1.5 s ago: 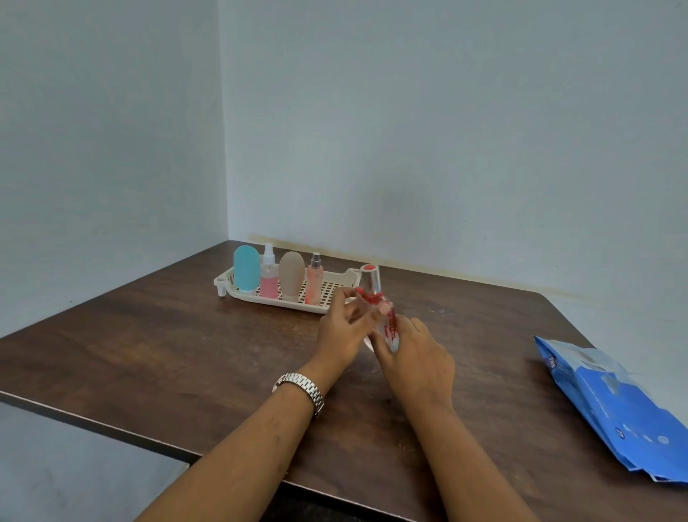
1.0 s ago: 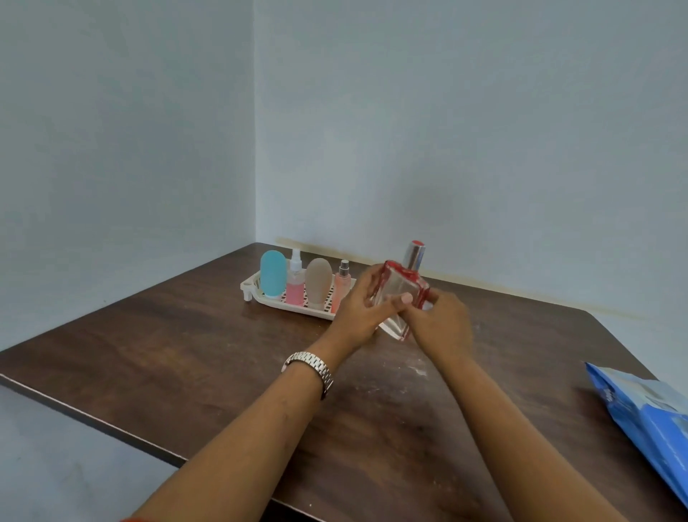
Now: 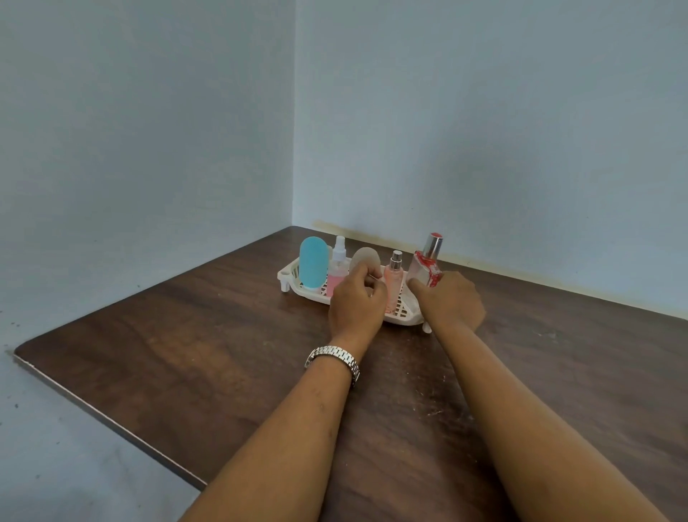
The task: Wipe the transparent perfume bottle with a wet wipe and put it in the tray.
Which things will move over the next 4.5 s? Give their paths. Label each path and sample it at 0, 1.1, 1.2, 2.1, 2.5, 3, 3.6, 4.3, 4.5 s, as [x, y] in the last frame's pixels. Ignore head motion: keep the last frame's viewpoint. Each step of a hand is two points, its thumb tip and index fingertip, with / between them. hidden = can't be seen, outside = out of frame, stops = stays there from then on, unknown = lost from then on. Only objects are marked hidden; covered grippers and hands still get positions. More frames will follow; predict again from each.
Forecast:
small peach spray bottle with silver nozzle: [392, 284] [392, 284] [392, 284] [391, 289] [392, 289] [382, 291] [396, 269] [415, 238] [407, 253]
white wet wipe: hidden hidden hidden [439, 231] [442, 242] [454, 253] [459, 248] [434, 260] [434, 263]
left hand: [379, 276]/[380, 275] [388, 283]/[379, 266] [389, 283]/[378, 260] [390, 292]/[386, 271] [397, 297]/[383, 296] [401, 296]/[397, 287] [405, 300]/[401, 275] [404, 265]/[396, 247] [399, 272]/[391, 256]
right hand: [413, 277]/[430, 293] [414, 255]/[415, 248] [412, 253]/[416, 248] [423, 230]/[427, 221] [427, 241]/[429, 232] [443, 252]/[443, 241] [447, 244]/[447, 238] [414, 213]/[424, 221] [401, 245]/[416, 235]

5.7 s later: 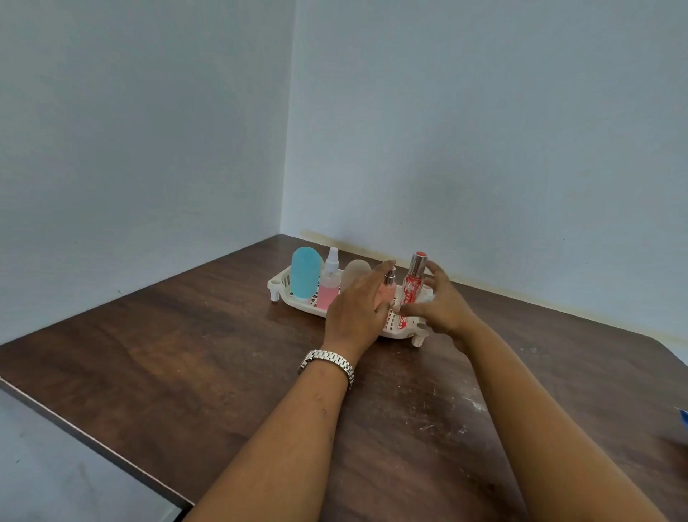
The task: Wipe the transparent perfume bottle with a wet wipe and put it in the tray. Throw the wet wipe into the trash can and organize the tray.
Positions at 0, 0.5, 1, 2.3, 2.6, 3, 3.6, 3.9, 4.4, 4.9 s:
white wet wipe: [426, 294] hidden hidden [622, 414] outside outside outside outside stops
left hand: [389, 292]/[390, 254] [386, 297]/[388, 254] [394, 293]/[389, 243] outside/[674, 459] outside unknown
right hand: [394, 309]/[422, 262] [396, 314]/[417, 271] [396, 312]/[425, 271] outside outside outside outside outside outside unknown

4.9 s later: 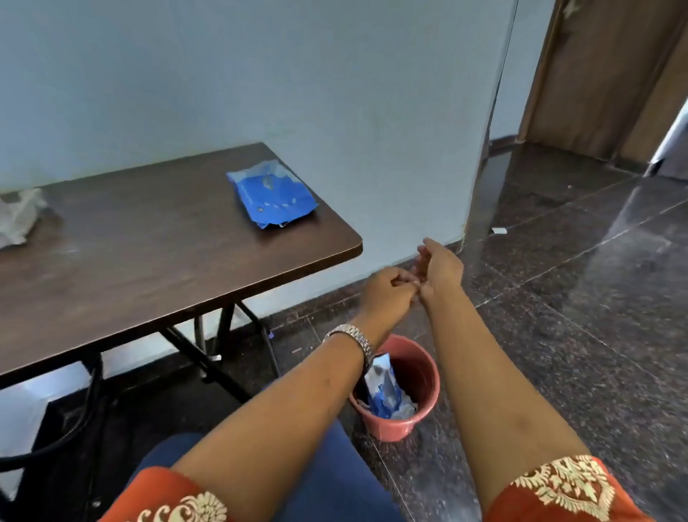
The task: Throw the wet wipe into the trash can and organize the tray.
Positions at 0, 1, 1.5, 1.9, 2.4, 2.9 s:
transparent perfume bottle with red accents and silver cap: outside outside outside outside [101, 155] [144, 152]
small peach spray bottle with silver nozzle: outside outside outside outside [70, 172] [120, 168]
cream perforated plastic tray: [17, 217] [17, 217] [13, 284] [45, 302] [148, 252] [175, 248]
left hand: [412, 287]/[421, 285] outside outside outside outside outside/[15, 178]
right hand: [422, 244]/[419, 245] [34, 196]/[21, 191] [18, 180]/[33, 196] [25, 195]/[33, 199] [125, 153]/[117, 160] [161, 153]/[160, 151]

